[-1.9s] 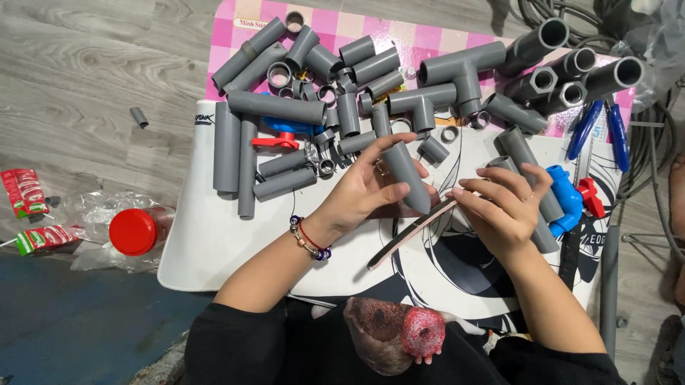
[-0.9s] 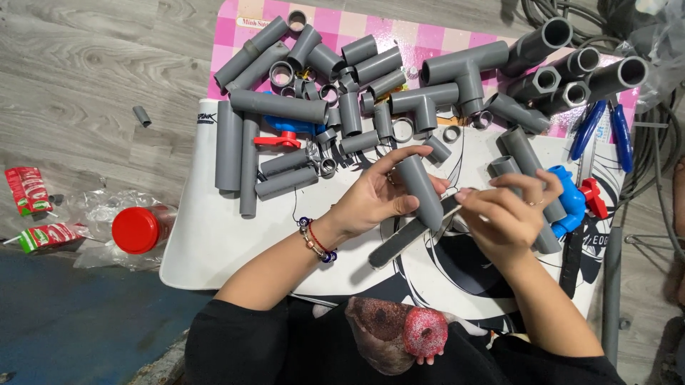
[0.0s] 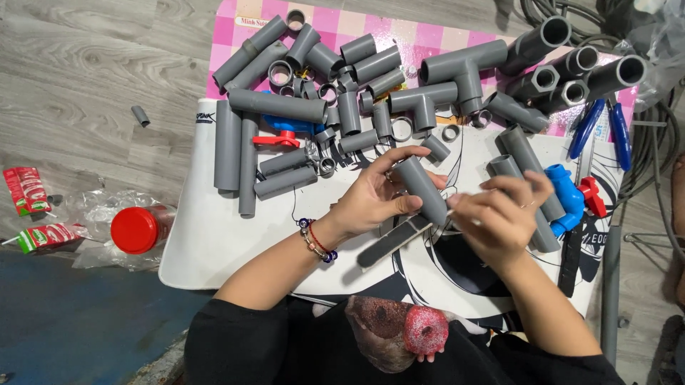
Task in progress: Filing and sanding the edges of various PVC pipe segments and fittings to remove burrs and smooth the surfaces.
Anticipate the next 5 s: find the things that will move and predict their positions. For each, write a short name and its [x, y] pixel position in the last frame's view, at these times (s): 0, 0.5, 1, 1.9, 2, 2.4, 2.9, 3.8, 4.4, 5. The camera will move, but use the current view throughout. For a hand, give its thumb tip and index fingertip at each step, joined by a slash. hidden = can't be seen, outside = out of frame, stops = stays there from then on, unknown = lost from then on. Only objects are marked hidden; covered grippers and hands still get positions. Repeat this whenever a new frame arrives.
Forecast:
short gray PVC pipe with angled cut: [423, 190] [415, 185] [412, 185] [394, 164] [393, 164] [392, 168] [402, 186] [414, 202] [425, 213] [398, 181]
long black nail file: [418, 225] [451, 195] [454, 193] [446, 207] [442, 203] [433, 218] [461, 215] [456, 258] [466, 267] [578, 214]
left hand: [424, 201]/[428, 146] [414, 205]/[421, 144] [410, 203]/[416, 144] [390, 170]/[400, 121] [384, 165]/[398, 123] [385, 168]/[401, 125] [402, 193]/[418, 134] [409, 198]/[436, 156] [423, 210]/[449, 170] [388, 179]/[417, 133]
right hand: [451, 197]/[454, 208] [482, 181]/[488, 187] [482, 180]/[484, 181] [488, 193]/[493, 205] [476, 201]/[469, 206] [453, 210]/[442, 206] [482, 196]/[475, 202] [443, 241]/[437, 242] [441, 242]/[445, 248] [566, 222]/[577, 208]

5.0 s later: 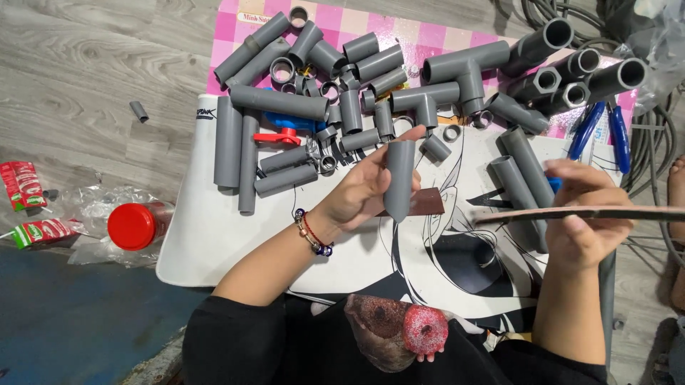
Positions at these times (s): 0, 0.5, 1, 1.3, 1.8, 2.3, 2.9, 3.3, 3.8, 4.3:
short gray PVC pipe with angled cut: [399, 180] [407, 191] [414, 197] [411, 194] [426, 192] [413, 181] [416, 183] [418, 187] [424, 204] [445, 205]
long black nail file: [578, 214] [455, 231] [481, 213] [534, 207] [435, 220] [576, 167] [521, 179] [519, 177] [479, 216] [517, 182]
left hand: [390, 177]/[418, 131] [400, 191]/[429, 142] [412, 204]/[432, 149] [410, 199]/[427, 146] [418, 196]/[435, 154] [408, 188]/[422, 143] [413, 180]/[432, 138] [415, 186]/[431, 160] [435, 225]/[443, 189] [424, 218]/[451, 185]
right hand: [567, 221]/[578, 207] [467, 216]/[463, 217] [507, 191]/[499, 197] [542, 177]/[529, 178] [458, 214]/[451, 208] [577, 171]/[581, 171] [522, 180]/[531, 175] [516, 182]/[517, 177] [440, 219]/[454, 181] [475, 203]/[459, 185]

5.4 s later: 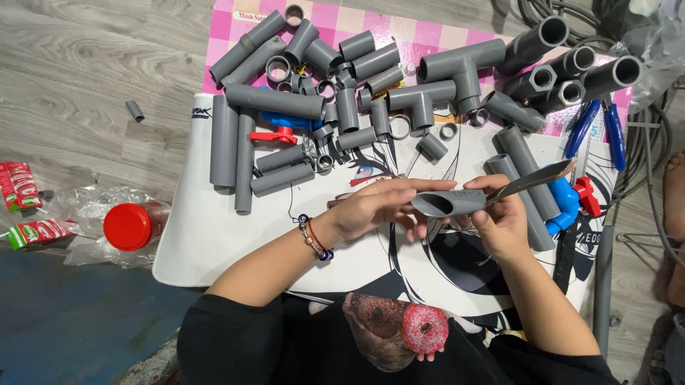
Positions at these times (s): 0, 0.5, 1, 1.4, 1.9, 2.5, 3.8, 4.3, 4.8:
short gray PVC pipe with angled cut: [449, 203] [450, 201] [448, 203] [435, 209] [431, 221] [492, 204] [457, 208] [448, 220] [435, 197]
long black nail file: [527, 183] [527, 178] [524, 182] [500, 221] [486, 241] [600, 211] [536, 175] [509, 210] [517, 175]
left hand: [410, 191]/[448, 183] [408, 199]/[450, 181] [408, 204]/[445, 189] [427, 215]/[437, 191] [423, 222]/[436, 195] [379, 153]/[387, 193] [413, 198]/[432, 212] [432, 219]/[438, 189] [428, 201]/[447, 156]
right hand: [476, 211]/[469, 185] [478, 209]/[468, 183] [472, 209]/[465, 186] [455, 218]/[461, 194] [449, 228]/[451, 205] [530, 204]/[524, 185] [488, 193]/[467, 184] [455, 202]/[459, 207] [501, 204]/[489, 166]

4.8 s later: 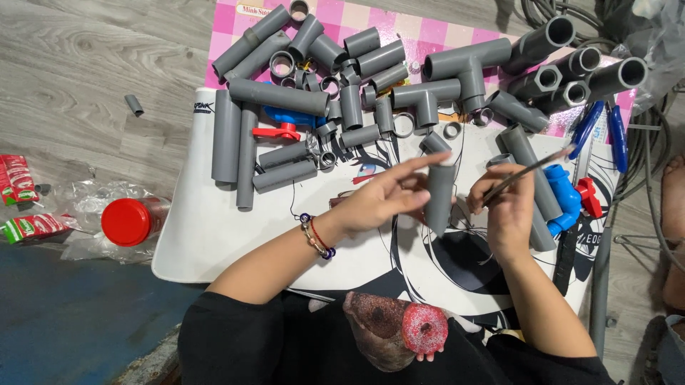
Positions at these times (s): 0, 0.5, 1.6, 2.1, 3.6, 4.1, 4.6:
short gray PVC pipe with angled cut: [440, 197] [430, 187] [429, 182] [423, 187] [430, 195] [430, 191] [432, 197]
long black nail file: [522, 175] [518, 202] [491, 222] [415, 249] [429, 225] [439, 217] [424, 220]
left hand: [433, 200]/[453, 155] [425, 194]/[438, 137] [428, 196]/[437, 140] [418, 199]/[421, 157] [428, 209]/[442, 163] [430, 206]/[437, 161] [430, 216]/[436, 172]
right hand: [506, 204]/[494, 166] [470, 212]/[481, 186] [434, 216]/[476, 200] [430, 210]/[423, 212] [452, 202]/[445, 199] [465, 210]/[462, 192] [449, 208]/[448, 199]

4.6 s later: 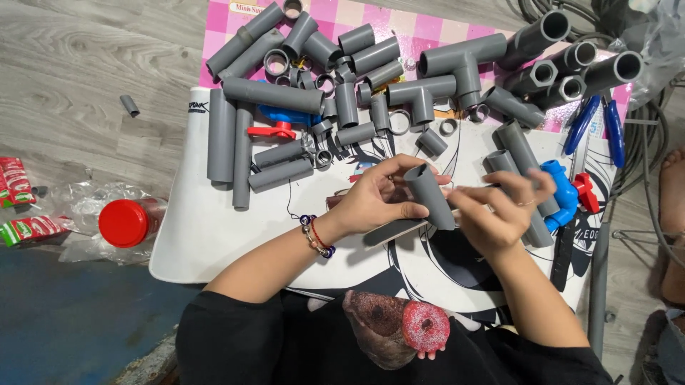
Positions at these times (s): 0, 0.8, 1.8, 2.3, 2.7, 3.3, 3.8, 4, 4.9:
short gray PVC pipe with angled cut: [430, 196] [429, 196] [428, 193] [429, 197] [428, 195] [410, 230] [414, 219] [421, 209] [432, 197]
long black nail file: [423, 218] [427, 227] [443, 220] [430, 227] [432, 226] [501, 282] [457, 260] [440, 230] [481, 206]
left hand: [428, 214]/[435, 170] [421, 218]/[433, 170] [420, 215]/[432, 166] [421, 217]/[433, 171] [427, 210]/[438, 163] [395, 222]/[428, 224] [402, 218]/[436, 202] [413, 213]/[440, 159] [422, 207]/[445, 155]
right hand: [448, 207]/[447, 197] [451, 202]/[452, 200] [473, 192]/[467, 192] [456, 195]/[454, 198] [458, 214]/[451, 207] [470, 253]/[451, 259] [465, 245]/[449, 232] [447, 217]/[447, 211] [498, 177]/[506, 189]

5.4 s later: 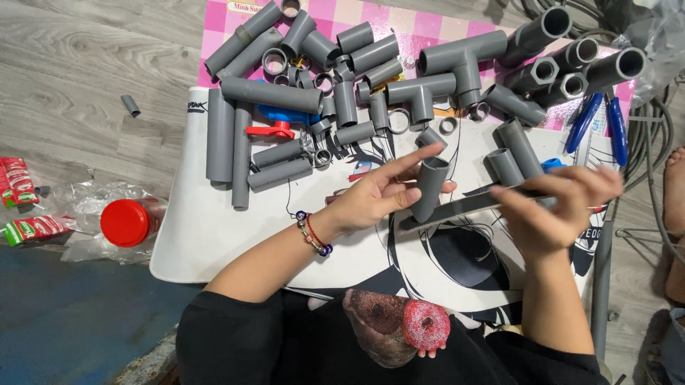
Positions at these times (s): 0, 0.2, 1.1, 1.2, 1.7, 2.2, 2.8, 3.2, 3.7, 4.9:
short gray PVC pipe with angled cut: [429, 189] [428, 187] [425, 186] [424, 184] [426, 187] [424, 186] [421, 184] [416, 171] [415, 172] [434, 207]
long black nail file: [474, 203] [459, 210] [469, 210] [474, 210] [473, 211] [478, 208] [477, 207] [471, 211] [435, 232] hidden
left hand: [418, 198]/[439, 145] [420, 198]/[437, 148] [420, 195]/[431, 152] [419, 195]/[431, 150] [423, 199]/[435, 155] [422, 199]/[432, 155] [419, 195]/[429, 149] [413, 181]/[421, 127] [409, 175]/[414, 119] [425, 201]/[445, 164]
right hand: [483, 189]/[494, 190] [476, 190]/[487, 197] [478, 199]/[482, 207] [485, 198]/[489, 201] [474, 205]/[484, 206] [484, 193]/[493, 206] [478, 194]/[492, 203] [484, 196]/[494, 199] [440, 225]/[442, 219] [439, 218]/[450, 170]

